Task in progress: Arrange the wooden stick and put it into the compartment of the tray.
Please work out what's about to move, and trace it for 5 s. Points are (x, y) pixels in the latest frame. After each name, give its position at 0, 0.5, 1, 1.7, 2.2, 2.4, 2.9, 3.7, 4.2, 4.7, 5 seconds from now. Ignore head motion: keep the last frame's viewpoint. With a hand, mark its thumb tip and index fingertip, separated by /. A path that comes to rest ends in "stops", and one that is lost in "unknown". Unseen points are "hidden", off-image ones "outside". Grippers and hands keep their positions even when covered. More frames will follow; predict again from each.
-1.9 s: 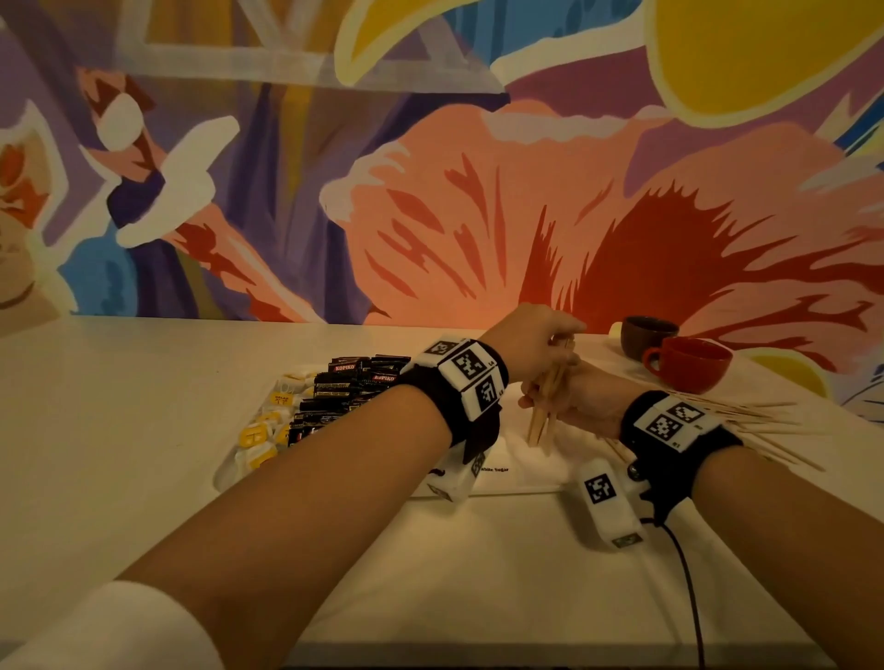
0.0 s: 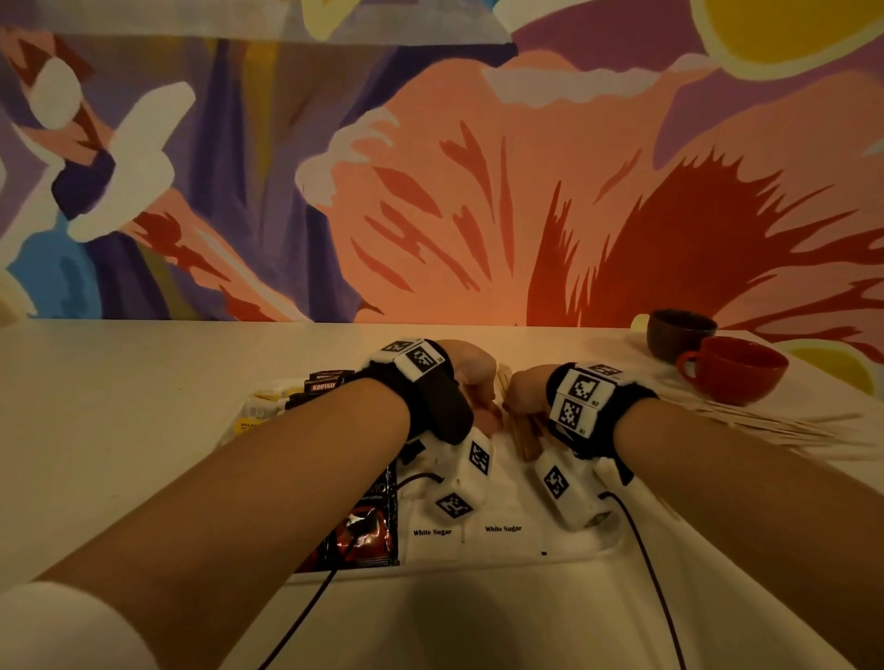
large bundle of wooden stir sticks: hidden hidden hidden (710, 457) (710, 457) (710, 457) (710, 470) (719, 469) (725, 449) (783, 354) (856, 312)
left hand: (506, 417)/(497, 414) (480, 406)/(483, 409) (487, 389)/(492, 398) (556, 395)/(571, 402) (656, 409)/(634, 420) (646, 409)/(646, 423) unknown
right hand: (512, 405)/(516, 419) (535, 436)/(542, 432) (546, 409)/(526, 392) (691, 391)/(677, 385) (671, 427)/(686, 431) (682, 404)/(679, 414) (700, 433)/(674, 427) (656, 498)/(644, 432) (651, 430)/(659, 418) (682, 338)/(695, 335) (733, 291)/(738, 285)

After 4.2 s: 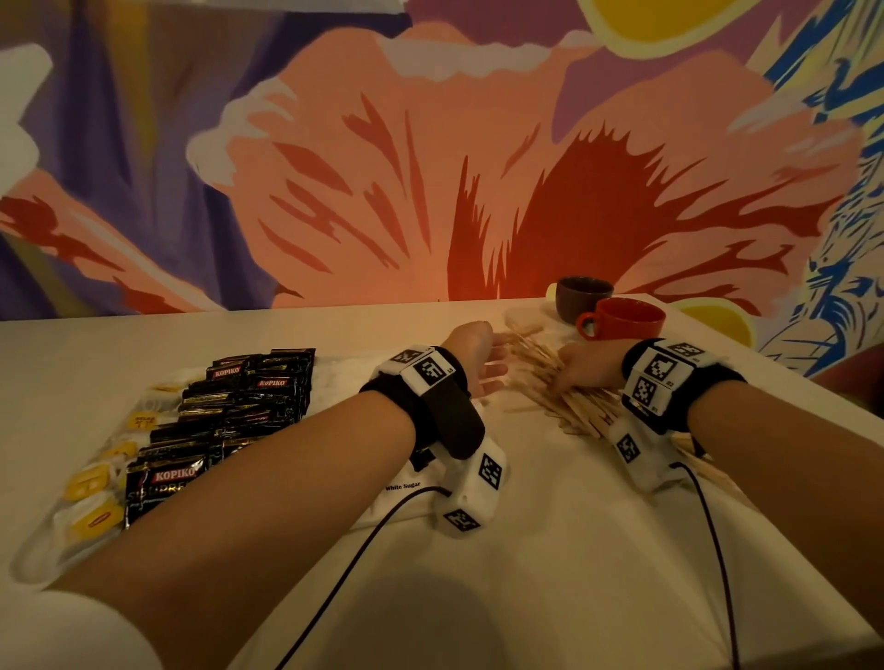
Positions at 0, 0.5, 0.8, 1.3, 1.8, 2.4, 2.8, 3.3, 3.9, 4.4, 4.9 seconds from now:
large bundle of wooden stir sticks: (573, 387) (601, 296) (626, 249) (548, 274) (507, 286) (523, 293) (535, 282) (537, 216) (600, 263) (608, 258) (436, 329)
left hand: (486, 334)/(513, 344) (512, 362)/(521, 367) (532, 351)/(542, 338) (552, 118)/(478, 128) (557, 194)/(508, 186) (565, 252)/(551, 215) (559, 277)/(500, 226) (497, 410)/(468, 435) (513, 453)/(501, 470) (533, 356)/(526, 375) (495, 184)/(423, 163)
right hand: (547, 385)/(557, 374) (566, 298)/(580, 295) (600, 251)/(602, 245) (529, 261)/(521, 237) (495, 300)/(494, 267) (510, 315)/(514, 264) (519, 294)/(523, 238) (525, 239)/(537, 181) (563, 279)/(574, 235) (566, 273)/(580, 227) (443, 313)/(434, 263)

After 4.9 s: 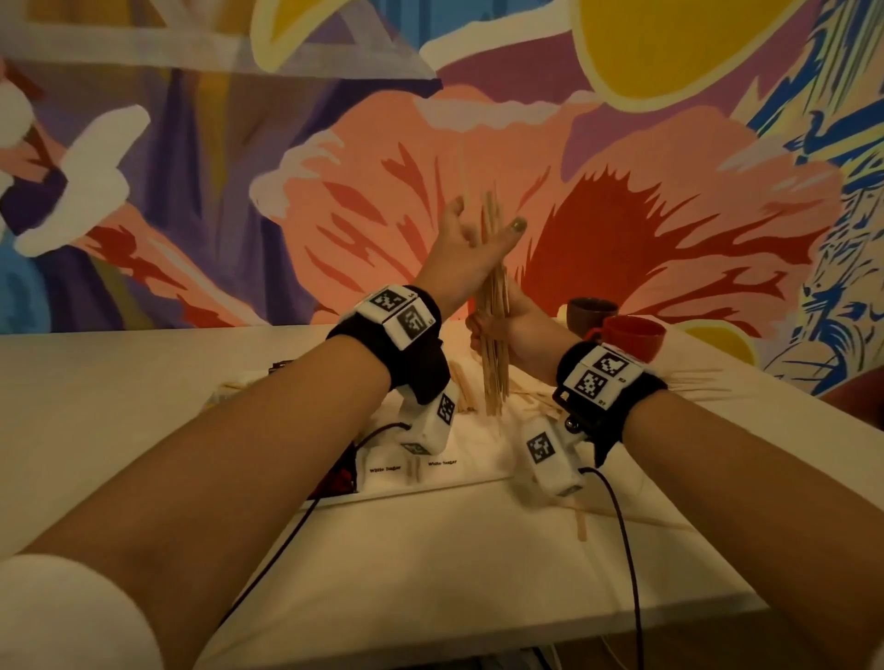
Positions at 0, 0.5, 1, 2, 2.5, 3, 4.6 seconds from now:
large bundle of wooden stir sticks: (495, 311) (493, 305) (493, 336) (497, 358) (493, 357) (493, 363) (485, 390)
left hand: (520, 219)/(461, 202) (506, 223)/(505, 180) (516, 262)/(511, 220) (538, 335)/(526, 299) (521, 292)/(522, 273) (508, 282)/(527, 271) (517, 340)/(525, 341)
right hand: (475, 321)/(469, 280) (470, 331)/(471, 294) (472, 365)/(468, 341) (471, 358)/(471, 323) (461, 365)/(458, 362) (463, 370)/(463, 363) (457, 412)/(439, 404)

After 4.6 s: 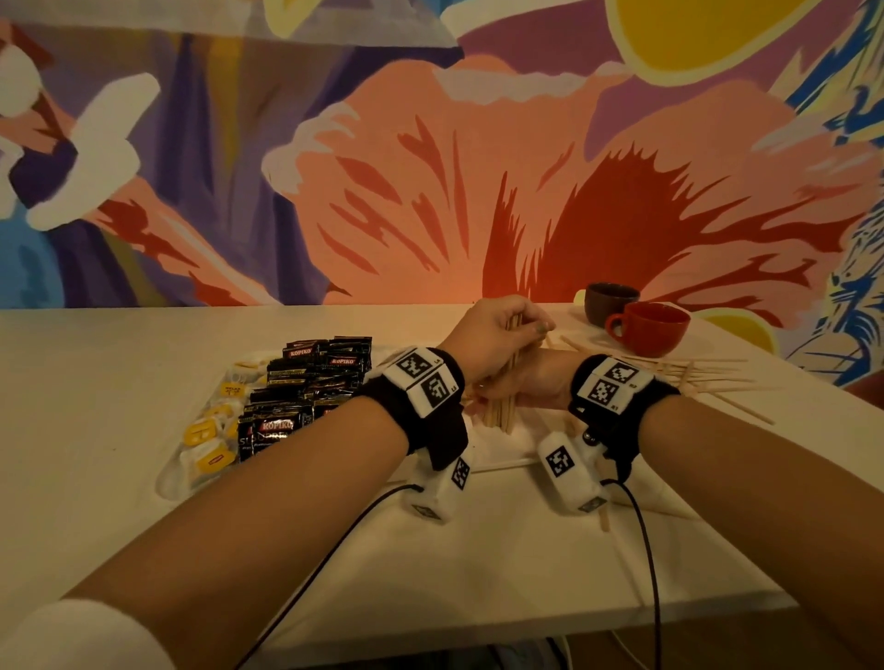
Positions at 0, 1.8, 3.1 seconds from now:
large bundle of wooden stir sticks: (506, 376) (474, 371) (478, 374)
left hand: (541, 324)/(550, 326) (446, 306)/(445, 346) (468, 310)/(485, 357)
right hand: (476, 397)/(457, 388) (491, 354)/(489, 350) (491, 373)/(482, 364)

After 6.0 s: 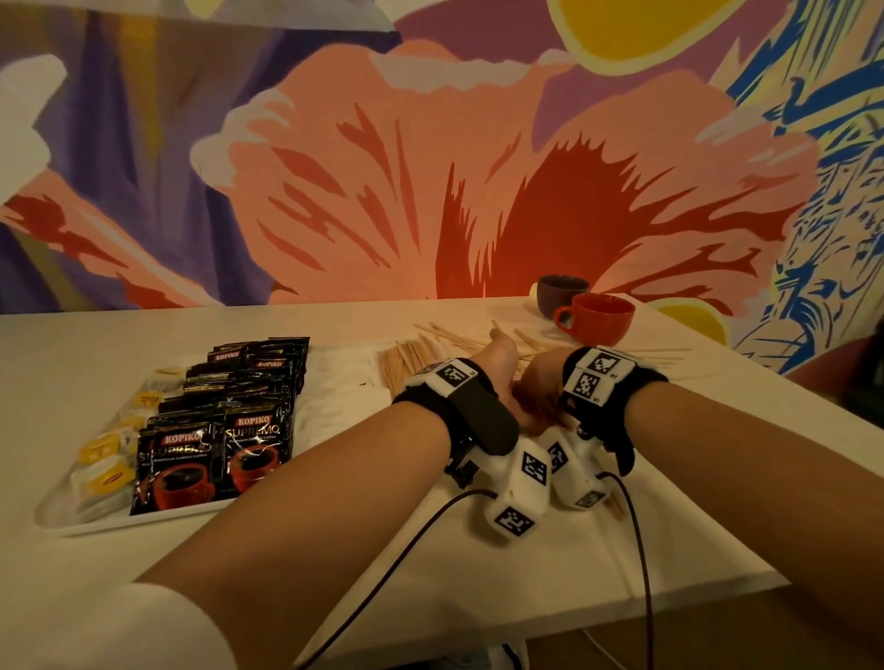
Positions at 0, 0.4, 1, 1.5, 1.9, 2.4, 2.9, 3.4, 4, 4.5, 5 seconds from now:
bundle of wooden stir sticks: hidden hidden (537, 372) (579, 248) (548, 234) (528, 252) (525, 236) (447, 292) (445, 292) (441, 320) (443, 345)
right hand: (518, 400)/(519, 416) (524, 397)/(525, 402) (521, 389)/(522, 391) (568, 263)/(562, 261) (530, 261)/(522, 235) (518, 280)/(503, 249) (509, 262)/(497, 238) (434, 313)/(421, 276) (424, 329)/(422, 268) (425, 369)/(417, 351) (427, 374)/(416, 359)

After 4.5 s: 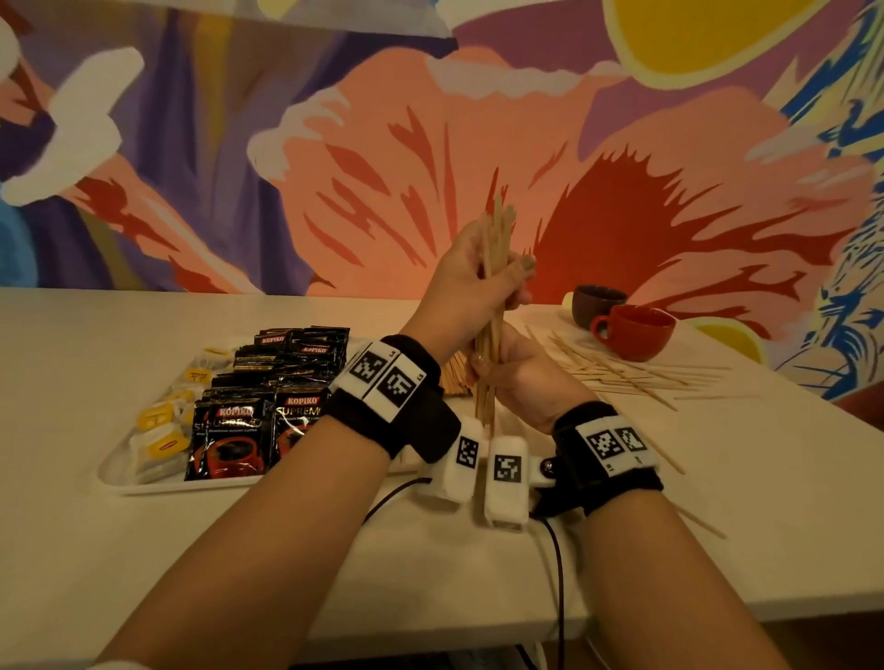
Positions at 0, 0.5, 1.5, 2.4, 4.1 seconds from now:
bundle of wooden stir sticks: (492, 315) (491, 341) (492, 385) (492, 377) (485, 434)
left hand: (526, 262)/(513, 222) (531, 297)/(516, 277) (528, 314)/(539, 305) (524, 320)/(536, 313) (515, 416)/(507, 420)
right hand: (470, 364)/(466, 344) (472, 368)/(463, 352) (479, 385)/(458, 372) (491, 393)/(468, 379) (644, 339)/(640, 336)

